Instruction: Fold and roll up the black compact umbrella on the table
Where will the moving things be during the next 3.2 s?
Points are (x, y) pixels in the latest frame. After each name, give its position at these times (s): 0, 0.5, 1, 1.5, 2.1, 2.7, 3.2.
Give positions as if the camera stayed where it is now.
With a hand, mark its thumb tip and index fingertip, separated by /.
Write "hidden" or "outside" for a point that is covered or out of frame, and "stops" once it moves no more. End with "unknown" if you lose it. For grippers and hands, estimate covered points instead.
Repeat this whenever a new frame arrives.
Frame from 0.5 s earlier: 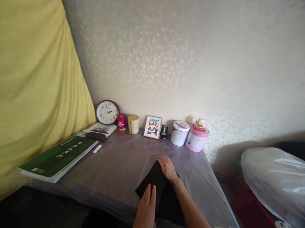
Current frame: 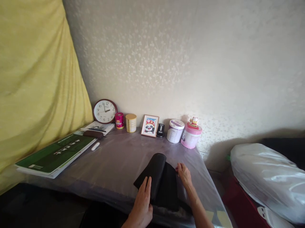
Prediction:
left hand: (145, 207)/(150, 177) (146, 205)/(149, 177) (146, 208)/(150, 178) (146, 208)/(150, 180) (144, 207)/(147, 184) (145, 196)/(154, 182) (141, 194)/(150, 179)
right hand: (178, 164)/(175, 166) (174, 166)/(172, 170) (174, 162)/(171, 167) (161, 156)/(160, 158) (153, 163)/(151, 162) (154, 173)/(150, 170) (159, 156)/(155, 153)

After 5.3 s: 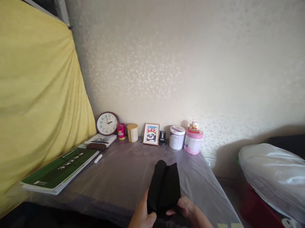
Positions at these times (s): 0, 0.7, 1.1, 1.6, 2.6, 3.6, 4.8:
black compact umbrella: (161, 188) (164, 192) (165, 193) (165, 193) stops
left hand: (153, 214)/(151, 186) (152, 220)/(150, 190) (153, 221)/(150, 190) (153, 222)/(150, 190) (153, 212)/(158, 191) (151, 224)/(153, 188) (151, 227)/(153, 190)
right hand: (166, 195)/(163, 195) (183, 175)/(183, 176) (183, 181)/(184, 180) (164, 168)/(164, 166) (152, 178)/(151, 183) (184, 170)/(182, 177) (164, 165)/(165, 171)

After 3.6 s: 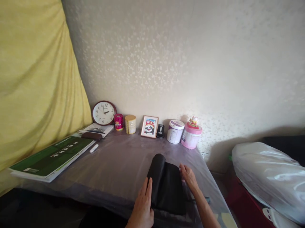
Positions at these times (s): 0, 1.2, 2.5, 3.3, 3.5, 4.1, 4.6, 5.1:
left hand: (147, 211)/(150, 179) (147, 214)/(150, 181) (149, 205)/(151, 181) (150, 207)/(150, 180) (150, 209)/(149, 179) (146, 212)/(149, 179) (146, 215)/(149, 180) (146, 210)/(147, 183)
right hand: (181, 164)/(179, 170) (163, 158)/(163, 164) (150, 171)/(147, 172) (170, 157)/(168, 156) (179, 166)/(177, 168) (172, 168)/(171, 172) (164, 161)/(163, 163) (153, 161)/(153, 159)

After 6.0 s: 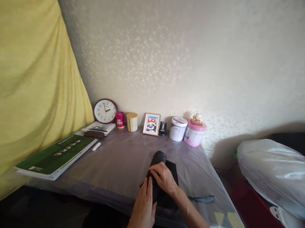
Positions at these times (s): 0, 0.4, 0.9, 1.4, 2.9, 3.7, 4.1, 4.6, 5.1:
left hand: (151, 201)/(151, 179) (151, 203)/(151, 180) (151, 201)/(151, 179) (149, 204)/(150, 178) (148, 205)/(149, 180) (147, 203)/(148, 180) (146, 204)/(145, 181) (149, 203)/(147, 180) (149, 203)/(147, 180)
right hand: (152, 170)/(148, 171) (154, 161)/(150, 161) (158, 159)/(154, 157) (183, 165)/(180, 165) (155, 162)/(155, 159) (153, 171)/(150, 170) (155, 158)/(152, 157) (175, 157)/(171, 158) (170, 174)/(170, 170)

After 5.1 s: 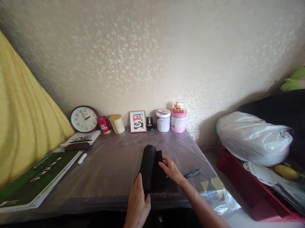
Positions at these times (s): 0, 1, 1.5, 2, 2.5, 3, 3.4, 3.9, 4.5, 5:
right hand: (161, 162)/(160, 158) (145, 178)/(142, 178) (147, 181)/(142, 184) (144, 158)/(139, 159) (147, 146)/(144, 147) (162, 155)/(160, 153) (157, 165)/(154, 161) (153, 180)/(150, 168) (157, 163)/(154, 156) (153, 155)/(152, 154)

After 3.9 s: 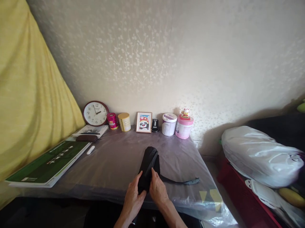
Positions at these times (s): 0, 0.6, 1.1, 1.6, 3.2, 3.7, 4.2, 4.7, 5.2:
black compact umbrella: (148, 170) (149, 170) (149, 168) (146, 169) (144, 172) (143, 166) (145, 164) (146, 165) (148, 168)
left hand: (142, 191)/(142, 172) (142, 193)/(143, 173) (144, 197)/(146, 172) (143, 190)/(146, 174) unknown
right hand: (153, 182)/(151, 169) (158, 165)/(156, 159) (155, 157)/(155, 156) (146, 157)/(151, 154) (143, 158)/(150, 154) (144, 152)/(146, 151) (144, 155)/(150, 149) (146, 156)/(150, 150) unknown

